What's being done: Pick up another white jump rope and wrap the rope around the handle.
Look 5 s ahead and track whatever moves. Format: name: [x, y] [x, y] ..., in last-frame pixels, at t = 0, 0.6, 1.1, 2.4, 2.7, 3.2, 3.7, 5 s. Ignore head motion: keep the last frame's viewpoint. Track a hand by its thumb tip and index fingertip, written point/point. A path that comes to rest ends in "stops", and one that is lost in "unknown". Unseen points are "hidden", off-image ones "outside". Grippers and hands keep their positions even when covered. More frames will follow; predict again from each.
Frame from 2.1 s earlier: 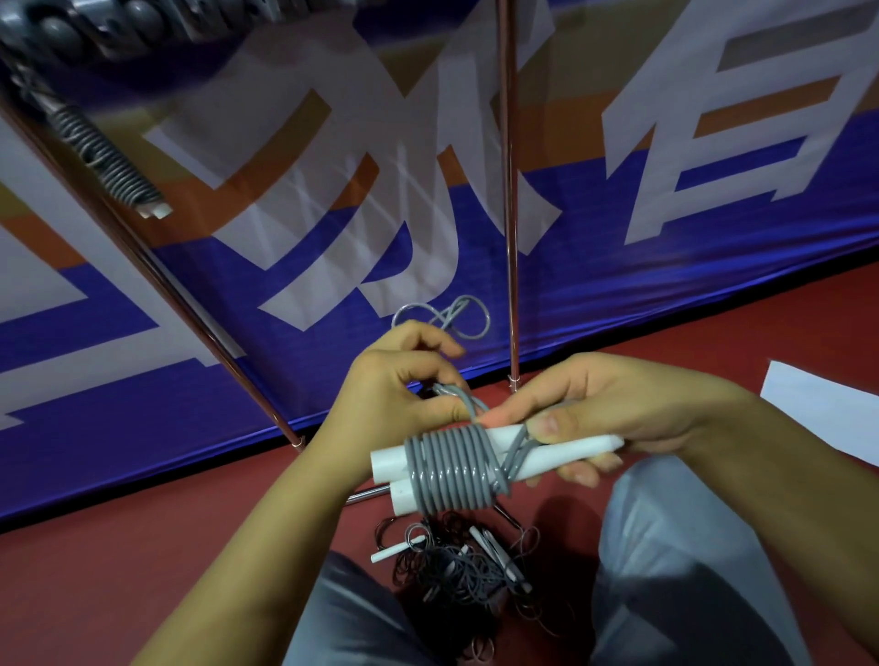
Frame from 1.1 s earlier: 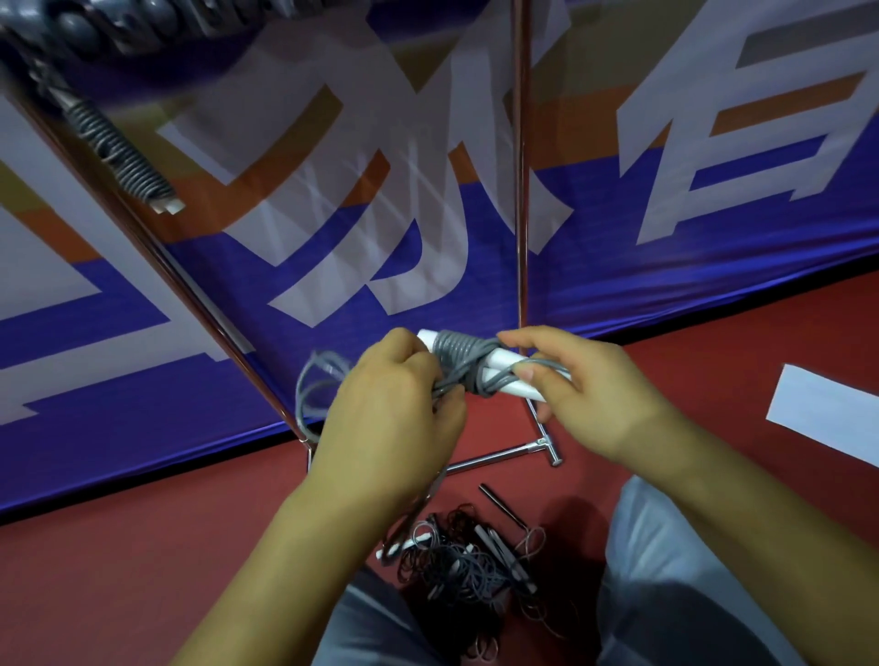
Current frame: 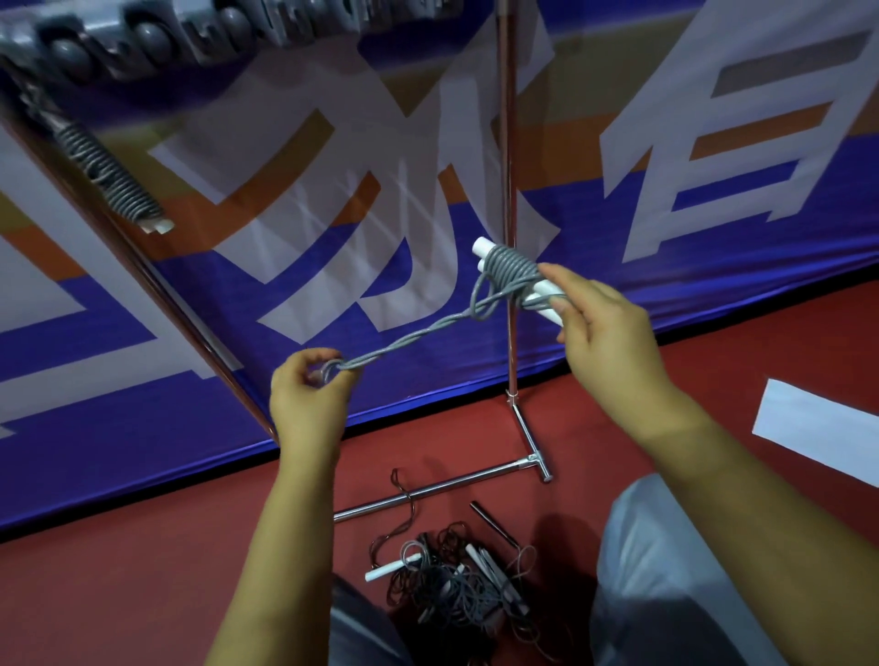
gray jump rope with white handles: [522, 279] [589, 267] [530, 263] [504, 301] [498, 303] [510, 293] [516, 290] [494, 302]
left hand: [350, 364]/[337, 358] [259, 412]/[290, 403] [387, 464]/[436, 487] [518, 354]/[527, 363] [510, 349]/[528, 358] [500, 353]/[490, 369] [467, 353]/[446, 348] [533, 332]/[549, 351]
right hand: [561, 299]/[542, 264] [617, 281]/[606, 249] [566, 278]/[548, 242] [540, 313]/[521, 274] [534, 311]/[519, 275] [545, 302]/[535, 270] [549, 302]/[543, 266] [542, 322]/[518, 278]

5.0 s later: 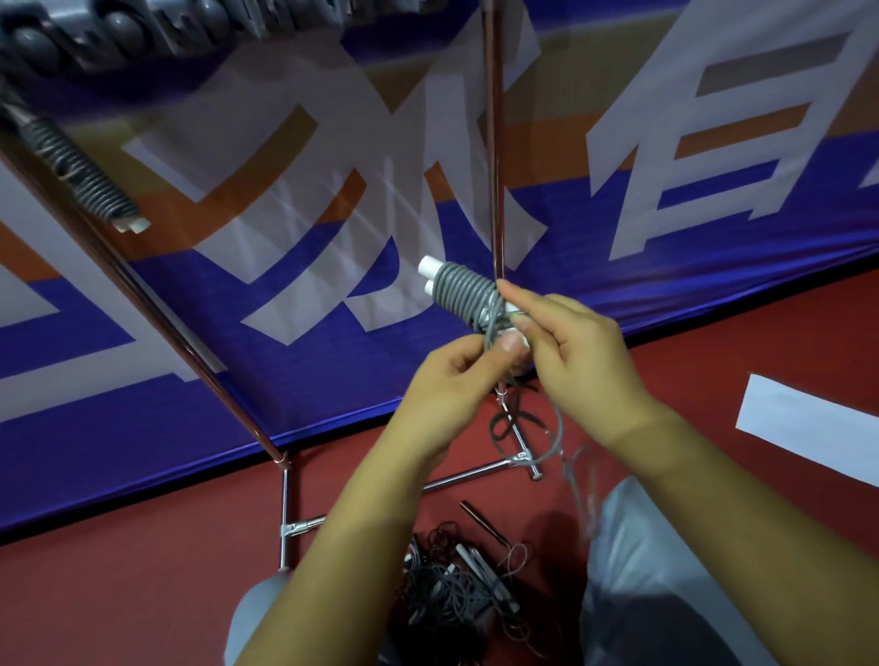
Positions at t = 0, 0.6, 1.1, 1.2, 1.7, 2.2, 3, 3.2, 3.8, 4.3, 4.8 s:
gray jump rope with white handles: [481, 302] [494, 301] [486, 305] [488, 302] [484, 305] [471, 327] [476, 329] [482, 328] [448, 308] [460, 331] [450, 332]
left hand: [521, 333]/[536, 351] [490, 353]/[512, 335] [467, 335]/[521, 349] [476, 350]/[518, 359] [472, 354]/[483, 366] [479, 372]/[454, 310] [468, 330]/[436, 382] [458, 344]/[463, 389] [459, 362]/[432, 328] [474, 361]/[448, 326] [474, 346]/[435, 339]
right hand: [529, 322]/[505, 278] [534, 320]/[524, 271] [531, 323]/[527, 267] [524, 319]/[514, 274] [523, 317]/[518, 279] [523, 341]/[506, 334] [513, 341]/[496, 308] [519, 341]/[505, 312] [498, 327]/[463, 305] [485, 344]/[485, 348] [479, 359]/[478, 353]

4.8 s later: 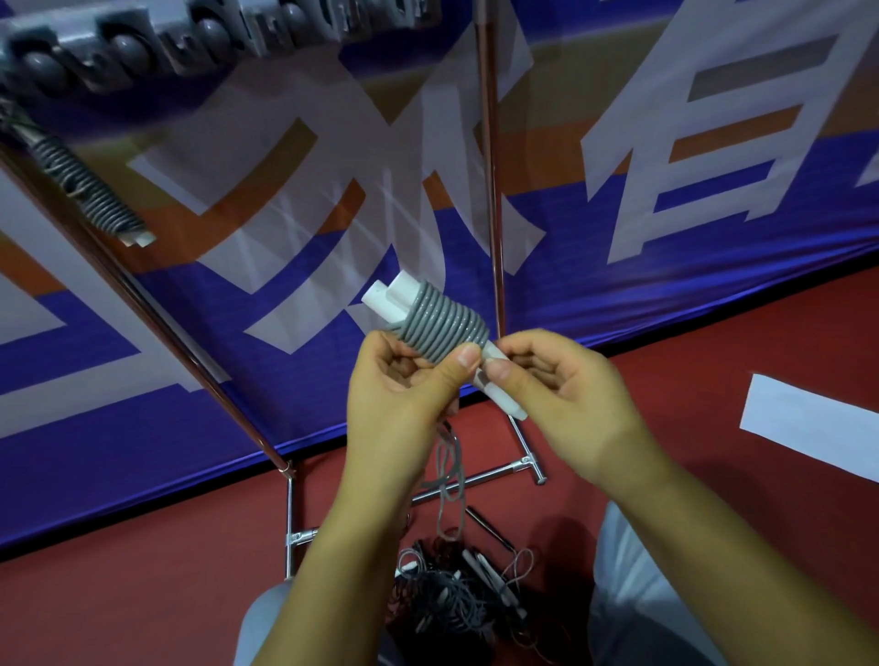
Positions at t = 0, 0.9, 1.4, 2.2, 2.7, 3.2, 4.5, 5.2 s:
gray jump rope with white handles: [450, 336] [479, 329] [474, 329] [455, 335] [444, 339] [440, 332] [451, 340] [461, 316]
left hand: [474, 350]/[436, 344] [458, 380]/[453, 387] [443, 392]/[449, 388] [454, 387]/[440, 367] [466, 378]/[449, 336] [471, 356]/[416, 335] [453, 390]/[453, 358] [450, 357]/[466, 369]
right hand: [479, 363]/[478, 357] [506, 345]/[505, 330] [505, 342]/[506, 330] [485, 347]/[482, 338] [485, 339]/[459, 359] [459, 405]/[461, 329] [485, 367]/[486, 348] [490, 339]/[484, 334]

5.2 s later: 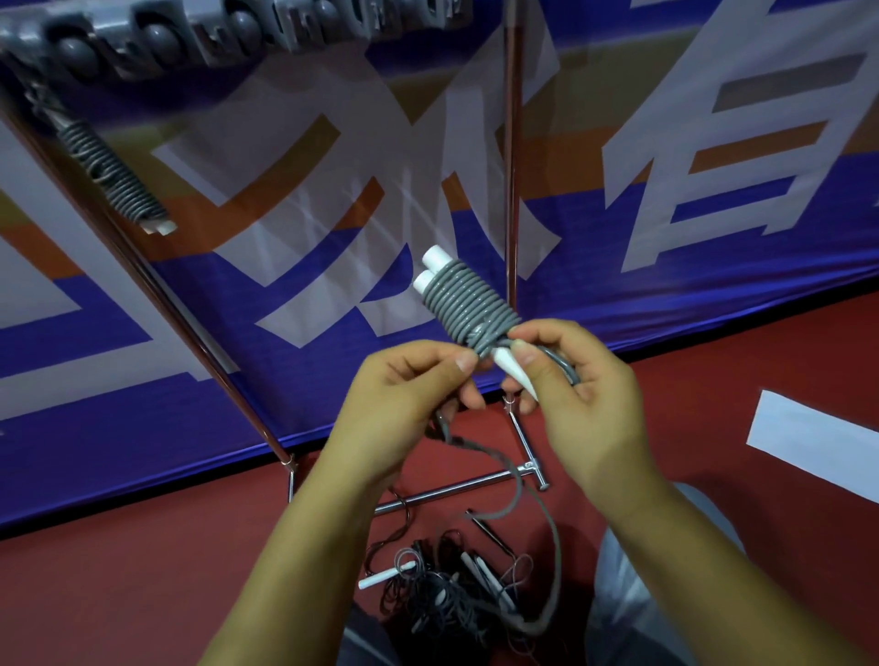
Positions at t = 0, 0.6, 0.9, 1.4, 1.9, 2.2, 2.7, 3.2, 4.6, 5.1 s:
gray jump rope with white handles: [485, 320] [479, 323] [485, 305] [479, 304] [459, 330] [456, 330] [458, 333] [472, 323] [501, 273] [510, 250]
left hand: [472, 361]/[488, 373] [471, 405]/[451, 397] [479, 383]/[472, 370] [494, 353]/[517, 370] [482, 369]/[469, 343] [474, 369]/[452, 334] [483, 350]/[460, 338] [489, 390]/[479, 351] [435, 367]/[438, 367] [404, 377]/[440, 379]
right hand: [512, 344]/[509, 339] [509, 343]/[504, 338] [515, 328]/[509, 320] [514, 321]/[510, 317] [495, 335]/[488, 334] [485, 342]/[493, 343] [497, 361]/[491, 334] [507, 354]/[506, 308] [533, 290]/[537, 243] [548, 271]/[555, 221]

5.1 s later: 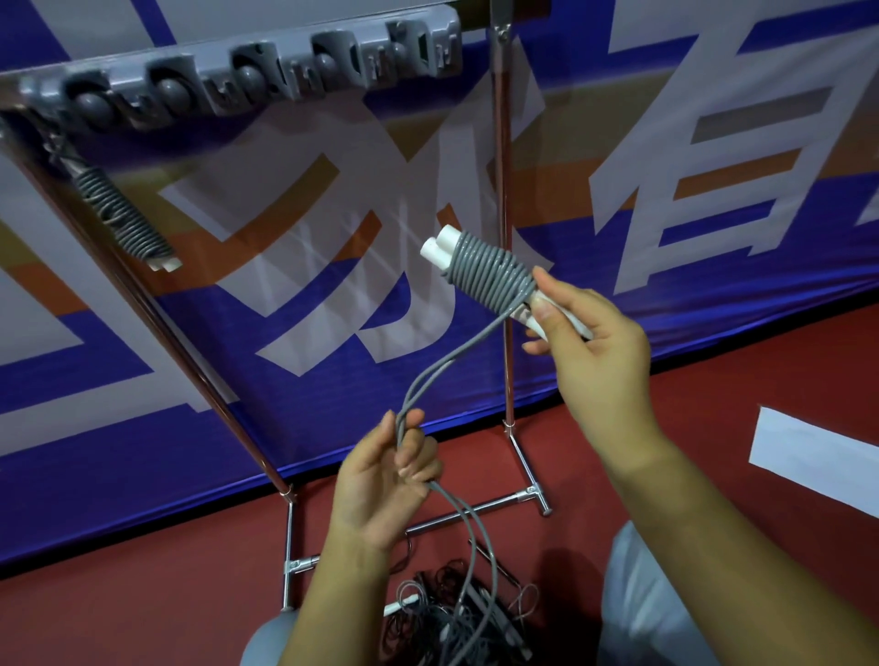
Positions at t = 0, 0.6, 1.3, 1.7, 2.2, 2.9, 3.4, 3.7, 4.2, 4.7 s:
gray jump rope with white handles: [503, 282] [478, 325] [472, 339] [484, 320] [463, 341] [464, 332] [458, 325] [461, 319] [438, 333] [436, 336]
left hand: [404, 405]/[439, 406] [441, 428]/[430, 447] [518, 499]/[488, 414] [435, 416]/[455, 397] [476, 357]/[514, 408] [461, 354]/[480, 376] [470, 375]/[467, 377] [472, 384]/[472, 373] [471, 387]/[467, 328] [474, 361]/[421, 350]
right hand: [540, 301]/[544, 255] [508, 338]/[505, 300] [505, 352]/[503, 309] [526, 339]/[525, 292] [516, 359]/[494, 322] [501, 350]/[494, 315] [499, 339]/[494, 309] [514, 339]/[497, 319] [495, 360]/[466, 362] [456, 404]/[468, 354]

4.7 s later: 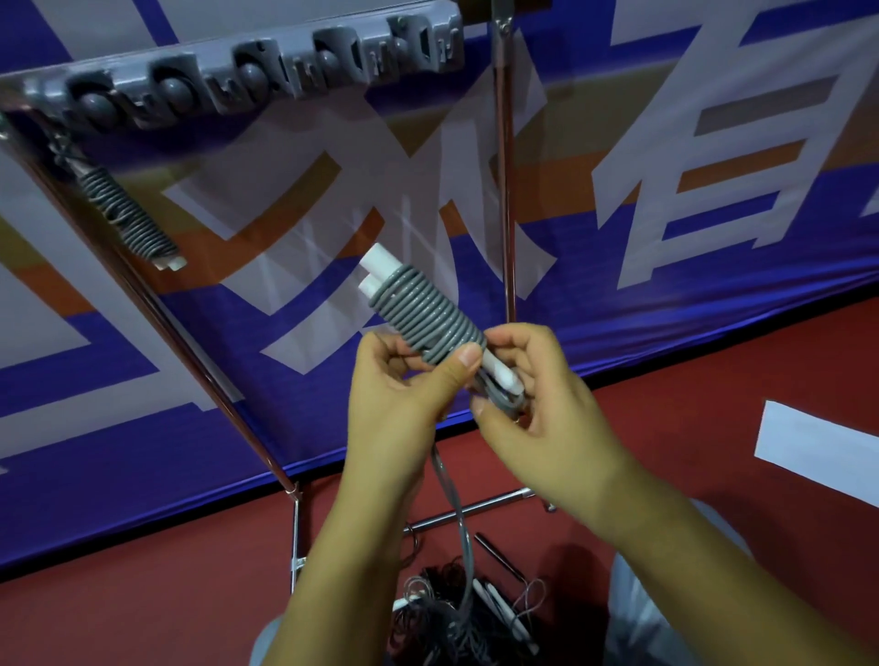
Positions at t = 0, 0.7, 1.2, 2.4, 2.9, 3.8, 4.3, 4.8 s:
gray jump rope with white handles: [444, 330] [462, 328] [461, 332] [455, 310] [444, 326] [442, 336] [434, 325] [455, 329]
left hand: [481, 354]/[428, 344] [489, 374]/[449, 355] [459, 365]/[409, 277] [453, 364]/[476, 373] [476, 384]/[495, 390] [468, 384]/[447, 335] [476, 366]/[444, 334] [461, 400]/[462, 346]
right hand: [464, 397]/[476, 347] [493, 363]/[488, 339] [494, 366]/[486, 349] [498, 329]/[488, 315] [488, 342]/[474, 328] [486, 352]/[483, 357] [477, 374]/[471, 344] [490, 371]/[492, 359]

